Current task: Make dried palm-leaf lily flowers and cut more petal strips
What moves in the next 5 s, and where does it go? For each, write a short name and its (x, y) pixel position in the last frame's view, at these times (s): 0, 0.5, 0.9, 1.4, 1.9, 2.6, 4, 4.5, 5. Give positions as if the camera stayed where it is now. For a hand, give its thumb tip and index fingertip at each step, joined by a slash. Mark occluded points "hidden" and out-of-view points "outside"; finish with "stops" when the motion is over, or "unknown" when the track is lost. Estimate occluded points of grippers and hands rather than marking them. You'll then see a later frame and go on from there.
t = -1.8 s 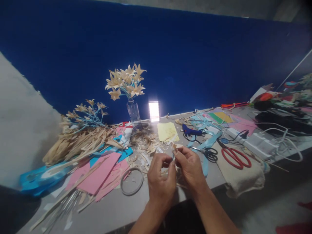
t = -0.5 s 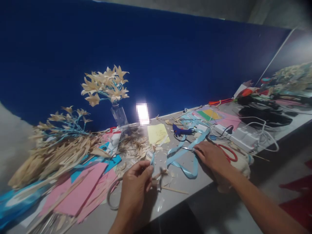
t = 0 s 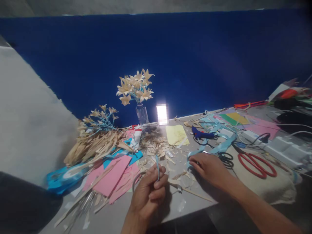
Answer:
small palm-leaf lily with blue-wrapped stem: (157, 162) (154, 161) (157, 148) (160, 149) (163, 139) (166, 142) (166, 142) stops
dark blue hot glue gun: (202, 135) (200, 133) (198, 132) (199, 130) (209, 132) (188, 151) stops
left hand: (160, 172)/(159, 172) (159, 168)/(152, 168) (162, 155)/(155, 154) (164, 156)/(158, 157) (167, 143)/(161, 146) (167, 147)/(163, 150) (169, 148)/(165, 151) stops
right hand: (191, 163)/(191, 166) (210, 135)/(204, 133) (206, 135)/(200, 130) (205, 133)/(202, 129) (202, 134)/(199, 131) (185, 152)/(187, 154) (184, 157)/(189, 157) (186, 158)/(190, 160) (185, 158)/(192, 160)

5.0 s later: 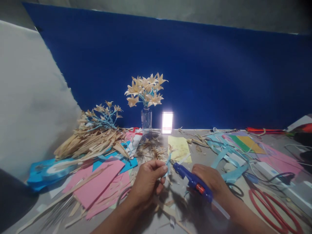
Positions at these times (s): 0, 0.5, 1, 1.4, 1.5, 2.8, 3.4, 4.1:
small palm-leaf lily with blue-wrapped stem: (169, 160) (169, 162) (170, 162) (169, 162) (168, 161) (173, 163) (178, 172) (182, 173)
dark blue hot glue gun: (194, 181) (194, 182) (194, 184) (197, 182) (202, 184) (209, 175) stops
left hand: (170, 167)/(165, 169) (172, 168)/(167, 172) (172, 168)/(167, 173) (172, 169)/(166, 172) (171, 168)/(165, 171) (173, 170)/(169, 173) (176, 177)/(173, 181) (180, 181)/(174, 186)
right hand: (186, 183)/(194, 187) (188, 185)/(196, 190) (188, 187)/(195, 190) (192, 185)/(198, 190) (195, 183)/(200, 186) (183, 165)/(184, 171) (180, 165)/(180, 166) (190, 173)/(179, 158)

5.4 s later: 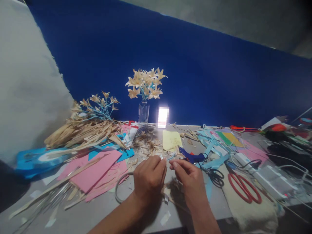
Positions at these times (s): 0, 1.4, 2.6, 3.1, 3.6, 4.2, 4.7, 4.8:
small palm-leaf lily with blue-wrapped stem: (171, 158) (177, 170) (177, 171) (175, 172) (182, 178) (167, 176) (167, 192) (166, 193)
left hand: (165, 163)/(166, 168) (177, 182)/(170, 184) (173, 181)/(170, 183) (164, 183)/(173, 179) (178, 193)/(175, 191) (166, 187)/(162, 187) (161, 193)/(160, 196) (162, 193)/(160, 197)
right hand: (173, 163)/(170, 163) (181, 171)/(179, 168) (181, 173)/(180, 173) (174, 175)/(175, 174) (182, 177)/(179, 175) (183, 173)/(176, 185) (161, 195)/(165, 201) (163, 195)/(166, 204)

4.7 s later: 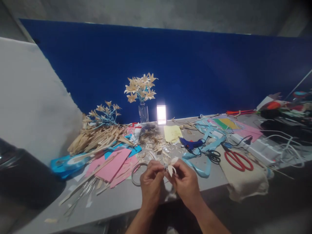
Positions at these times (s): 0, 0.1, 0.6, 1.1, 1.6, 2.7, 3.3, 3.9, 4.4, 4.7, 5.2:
small palm-leaf lily with blue-wrapped stem: (170, 168) (169, 169) (160, 170) (166, 169) (168, 165) (168, 165) (162, 161) (166, 165) (161, 165) (160, 164) (155, 149)
left hand: (166, 169)/(165, 172) (166, 170)/(165, 172) (161, 169)/(160, 172) (164, 171)/(163, 175) (168, 176)/(169, 174) (169, 176)/(169, 177) (168, 175)/(165, 175) (168, 171)/(167, 173) (161, 168)/(159, 169) (163, 166)/(163, 168) (161, 148)/(156, 153)
right hand: (166, 171)/(169, 174) (167, 170)/(170, 175) (167, 167)/(166, 170) (162, 167)/(165, 173) (169, 166)/(166, 167) (172, 162)/(169, 166) (174, 162)/(176, 177) (166, 170)/(166, 172) (166, 169)/(166, 175) (165, 167)/(167, 177) (185, 142)/(191, 152)

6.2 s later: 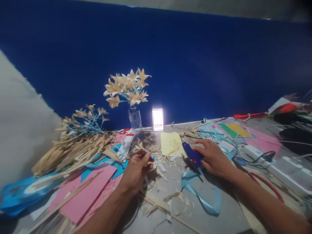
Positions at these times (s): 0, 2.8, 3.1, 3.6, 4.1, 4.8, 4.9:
small palm-leaf lily with blue-wrapped stem: (147, 152) (148, 157) (148, 155) (150, 156) (150, 159) (149, 163) (149, 163)
dark blue hot glue gun: (192, 155) hidden (189, 168) (197, 164) stops
left hand: (152, 153)/(148, 154) (153, 157)/(153, 160) (153, 156)/(151, 158) (155, 157)/(154, 160) (156, 162)/(157, 162) (157, 166)/(152, 172) (156, 166)/(152, 172)

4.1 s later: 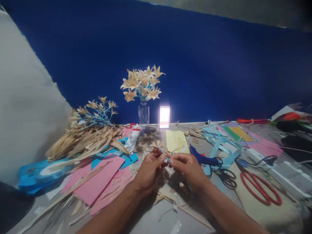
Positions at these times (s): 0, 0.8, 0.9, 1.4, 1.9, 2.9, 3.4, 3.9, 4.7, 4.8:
small palm-leaf lily with blue-wrapped stem: (161, 151) (158, 156) (159, 156) (160, 157) (162, 166) (163, 174) (160, 174) (168, 177) (173, 196) (175, 195)
left hand: (168, 154)/(168, 155) (167, 159)/(162, 165) (166, 159)/(162, 164) (171, 163)/(163, 167) (172, 166)/(163, 172) (172, 185)/(169, 180) (166, 180)/(164, 188) (174, 202)/(168, 198) (173, 198)/(168, 206) (175, 201)/(170, 208)
right hand: (168, 160)/(170, 167) (166, 169)/(164, 174) (166, 168)/(163, 173) (172, 169)/(167, 173) (170, 182)/(166, 182) (174, 189)/(172, 195) (173, 194)/(174, 193) (170, 203)/(170, 215) (172, 197)/(173, 194) (171, 200)/(174, 201)

